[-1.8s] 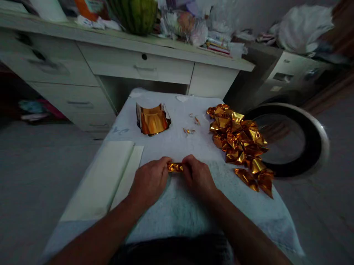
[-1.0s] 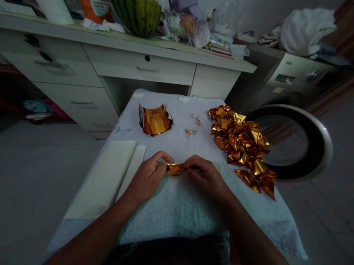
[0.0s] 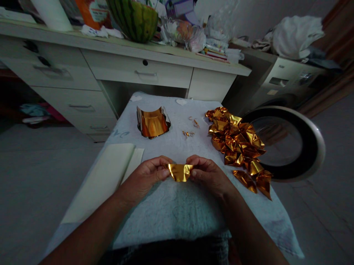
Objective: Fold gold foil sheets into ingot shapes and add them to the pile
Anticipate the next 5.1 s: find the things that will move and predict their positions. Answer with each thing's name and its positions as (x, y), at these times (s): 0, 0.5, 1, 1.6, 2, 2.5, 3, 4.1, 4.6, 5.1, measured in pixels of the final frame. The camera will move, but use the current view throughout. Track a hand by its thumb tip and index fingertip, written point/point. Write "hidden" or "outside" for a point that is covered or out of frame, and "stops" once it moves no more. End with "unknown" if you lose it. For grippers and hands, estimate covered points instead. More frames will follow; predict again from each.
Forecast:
folded gold foil ingot: (180, 172) (179, 174) (180, 175) (180, 175) (181, 171) (177, 171) (176, 170) (177, 170) (178, 167) (207, 162)
left hand: (170, 171)/(171, 171) (170, 172)/(169, 172) (171, 175)/(169, 174) (172, 173)/(171, 173) (170, 174)/(175, 175) (170, 168)/(173, 166) (170, 168)/(173, 169) (171, 167)/(174, 170) (171, 165)/(174, 168) (171, 165)/(172, 163)
right hand: (192, 174)/(191, 170) (190, 177)/(190, 174) (189, 176)/(191, 173) (193, 171)/(193, 172) (187, 167)/(188, 167) (187, 170)/(185, 170) (185, 171)/(183, 170) (185, 170)/(184, 168) (188, 170)/(187, 169) (219, 161)/(218, 161)

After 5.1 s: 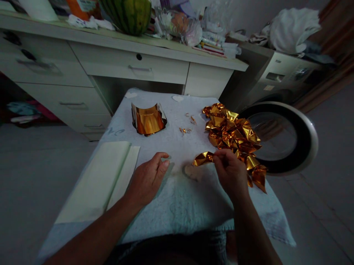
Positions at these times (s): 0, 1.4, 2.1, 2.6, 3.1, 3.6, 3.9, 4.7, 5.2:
folded gold foil ingot: (204, 158) (248, 158) (244, 162) stops
gold foil sheet: (149, 121) (149, 121) (149, 121) (149, 121) (149, 121) (149, 121) (148, 119) (163, 140) (168, 155)
left hand: (168, 162)/(169, 160) (171, 165)/(170, 163) (171, 166)/(171, 163) (169, 165)/(170, 163) (148, 155)/(148, 148) (147, 156)/(145, 146) (148, 156)/(146, 146) (136, 145)/(141, 142) (144, 149)/(154, 151)
right hand: (215, 157)/(214, 157) (262, 157)/(261, 156) (261, 161)/(260, 160) (185, 154)/(183, 153) (158, 139)/(157, 132) (153, 134)/(152, 134) (154, 134)/(153, 135) (170, 151)/(168, 154) (187, 163)/(178, 162)

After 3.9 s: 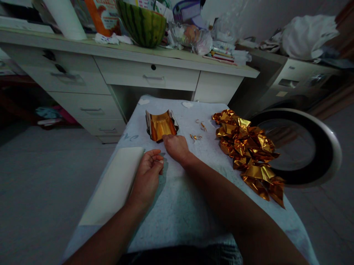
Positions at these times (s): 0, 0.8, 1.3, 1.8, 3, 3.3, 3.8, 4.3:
gold foil sheet: (161, 126) (176, 147) (182, 162) (183, 168) (186, 172) (185, 172) stops
left hand: (162, 163)/(160, 153) (152, 152)/(155, 148) (159, 156)/(168, 158) (163, 161)/(160, 153) (183, 180)/(182, 181) (177, 170)/(176, 174) (174, 165)/(173, 158) (174, 166)/(175, 164)
right hand: (166, 140)/(165, 141) (183, 158)/(180, 161) (199, 171)/(190, 169) (196, 166)/(197, 159) (198, 172)/(193, 177) (192, 171)/(194, 173) (192, 169)/(193, 155) (193, 166)/(192, 162)

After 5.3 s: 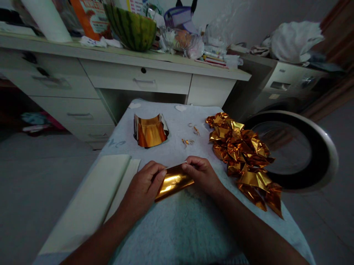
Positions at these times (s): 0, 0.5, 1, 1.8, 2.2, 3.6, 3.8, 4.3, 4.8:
left hand: (166, 170)/(168, 177) (166, 172)/(167, 179) (166, 172)/(167, 180) (164, 172)/(165, 176) (163, 173)/(164, 176) (163, 181)/(171, 184) (178, 198)/(182, 177) (183, 215)/(178, 188) (170, 216)/(169, 200)
right hand: (181, 166)/(184, 171) (184, 166)/(183, 170) (184, 166)/(184, 170) (187, 163)/(186, 167) (187, 162)/(186, 167) (182, 166)/(179, 170) (183, 167)/(179, 170) (178, 178)/(178, 170) (169, 188)/(178, 171)

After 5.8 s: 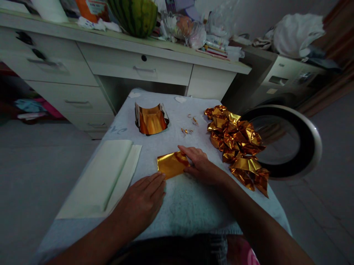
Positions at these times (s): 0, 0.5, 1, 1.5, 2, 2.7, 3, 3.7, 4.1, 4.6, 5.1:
gold foil sheet: (173, 165) (173, 163) (172, 164) (168, 165) (171, 166) (174, 170) (176, 165) (177, 168) (178, 167) (165, 169) (163, 169)
left hand: (161, 190)/(167, 184) (162, 181)/(164, 187) (169, 171)/(170, 174) (166, 169)/(163, 156) (166, 169)/(167, 163) (168, 157)/(167, 159) (169, 157)/(166, 163) (174, 162)/(172, 165) (169, 158)/(166, 162) (167, 152)/(163, 149) (166, 154)/(163, 142)
right hand: (187, 168)/(178, 147) (200, 167)/(182, 147) (179, 156)/(174, 152) (180, 160)/(176, 155) (179, 161)/(176, 158) (175, 159)/(175, 162) (177, 152)/(177, 157) (177, 153)/(180, 155) (180, 149)/(183, 149) (178, 156)/(180, 150) (178, 158)/(175, 153)

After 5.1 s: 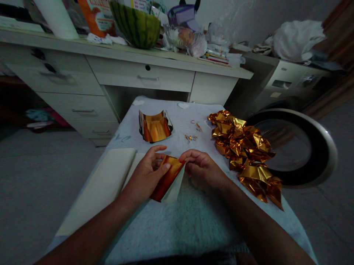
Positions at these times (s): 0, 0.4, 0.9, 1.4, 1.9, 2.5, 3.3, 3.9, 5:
gold foil sheet: (168, 179) (172, 183) (173, 180) (173, 180) (174, 184) (176, 186) (176, 187) (177, 186) (179, 180)
left hand: (171, 163)/(167, 150) (162, 154)/(181, 166) (173, 166)/(170, 167) (168, 168)/(171, 164) (169, 169)/(174, 166) (175, 172)/(179, 173) (174, 174)/(177, 178) (175, 174)/(179, 180) (174, 172)/(177, 174)
right hand: (183, 168)/(181, 162) (186, 165)/(189, 167) (184, 167)/(187, 167) (181, 167)/(184, 170) (177, 171)/(179, 174) (180, 172)/(184, 173) (179, 174)/(181, 176) (178, 173)/(181, 174) (180, 171)/(183, 174)

